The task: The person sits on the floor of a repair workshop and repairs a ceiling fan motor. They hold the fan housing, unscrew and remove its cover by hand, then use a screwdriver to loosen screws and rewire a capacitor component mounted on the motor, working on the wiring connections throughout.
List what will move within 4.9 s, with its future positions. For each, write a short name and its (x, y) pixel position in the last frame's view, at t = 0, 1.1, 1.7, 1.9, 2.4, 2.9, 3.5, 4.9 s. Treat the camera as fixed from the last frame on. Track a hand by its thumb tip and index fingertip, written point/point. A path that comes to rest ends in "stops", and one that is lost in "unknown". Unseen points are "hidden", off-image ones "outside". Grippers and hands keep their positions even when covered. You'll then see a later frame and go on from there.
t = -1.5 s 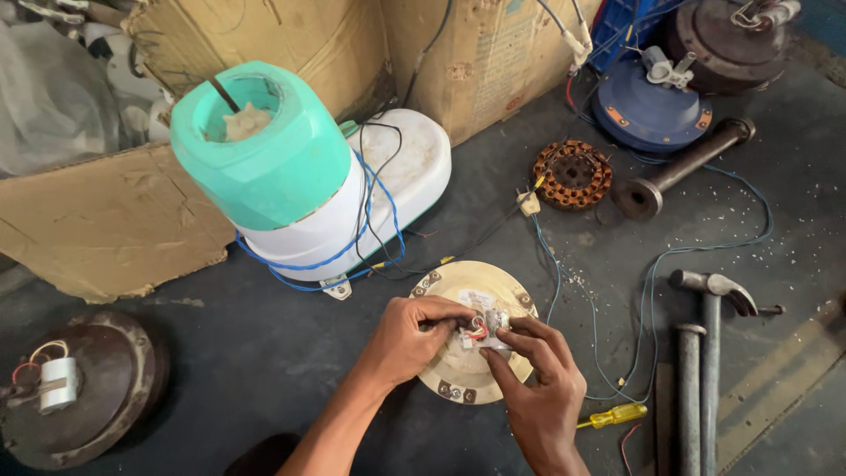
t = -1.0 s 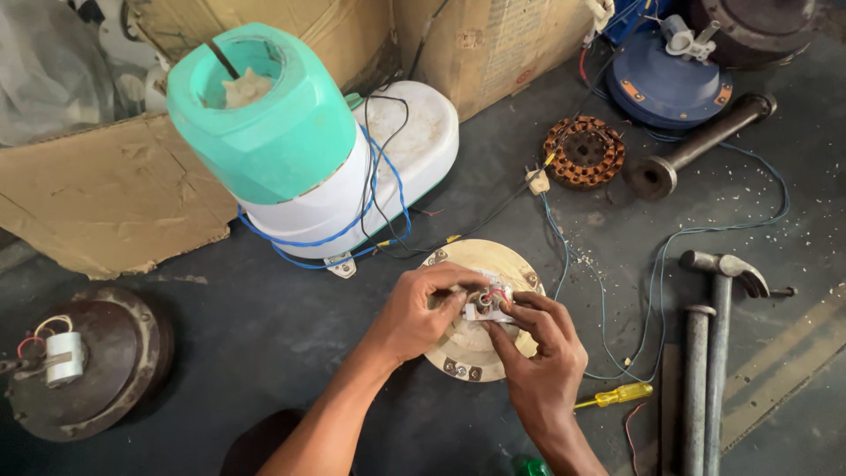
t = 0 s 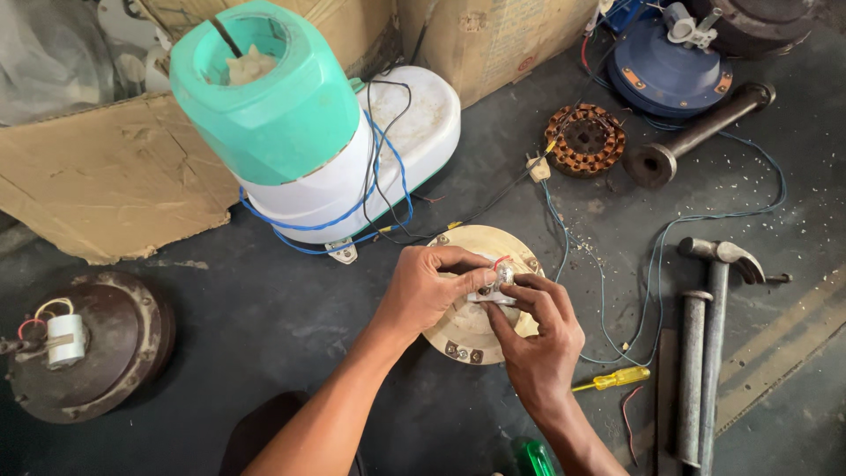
yellow screwdriver: (613, 379) (613, 379) (613, 379) (613, 379) (613, 379) (608, 382) (537, 343) (528, 328)
left hand: (491, 276)/(491, 267) (490, 273)/(485, 268) (488, 277)/(486, 272) (488, 278)/(487, 271) (481, 309)/(489, 271) (484, 303)/(486, 277) (494, 303)/(486, 274) (491, 300)/(486, 274)
right hand: (490, 305)/(508, 285) (490, 304)/(507, 285) (489, 304)/(509, 287) (490, 304)/(506, 286) (490, 302)/(506, 277) (622, 389)/(608, 362) (533, 354)/(534, 322) (531, 343)/(527, 314)

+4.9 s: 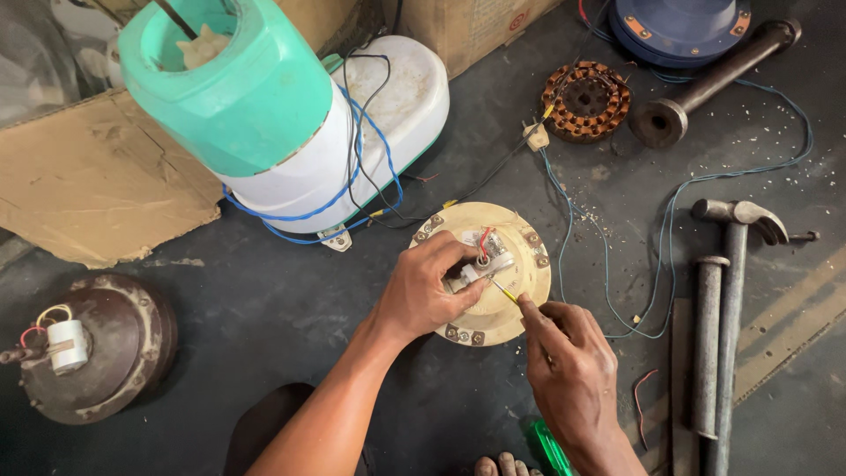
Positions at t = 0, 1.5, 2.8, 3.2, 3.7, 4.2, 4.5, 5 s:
yellow screwdriver: (524, 309) (509, 316) stops
right hand: (528, 325)/(521, 295) (516, 317)/(509, 309) (504, 326)/(510, 314) (500, 324)/(509, 311) (498, 322)/(509, 308) (500, 323)/(511, 307) (519, 312)/(512, 301) (516, 312)/(510, 303)

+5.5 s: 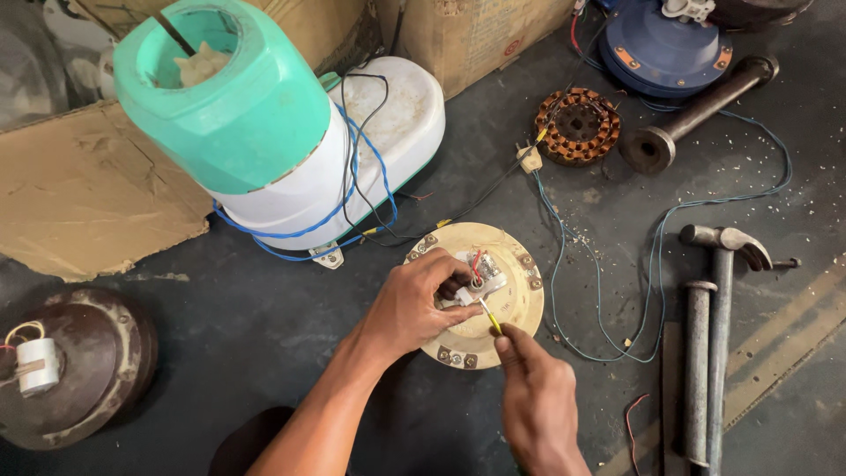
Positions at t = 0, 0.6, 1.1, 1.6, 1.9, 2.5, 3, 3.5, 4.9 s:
yellow screwdriver: (498, 329) (502, 329) (504, 334) (503, 332) (501, 326) (497, 330) (502, 329) (495, 325) (572, 351)
green-handled screwdriver: (532, 466) (532, 466) (532, 466) (532, 466) (532, 466) (532, 466) (532, 466) (532, 466) (633, 455)
right hand: (502, 340)/(501, 329) (499, 344)/(506, 320) (497, 343)/(506, 319) (500, 345)/(506, 321) (499, 344)/(505, 317) (502, 336)/(493, 333) (500, 349)/(504, 318) (493, 341)/(493, 320) (671, 456)/(684, 434)

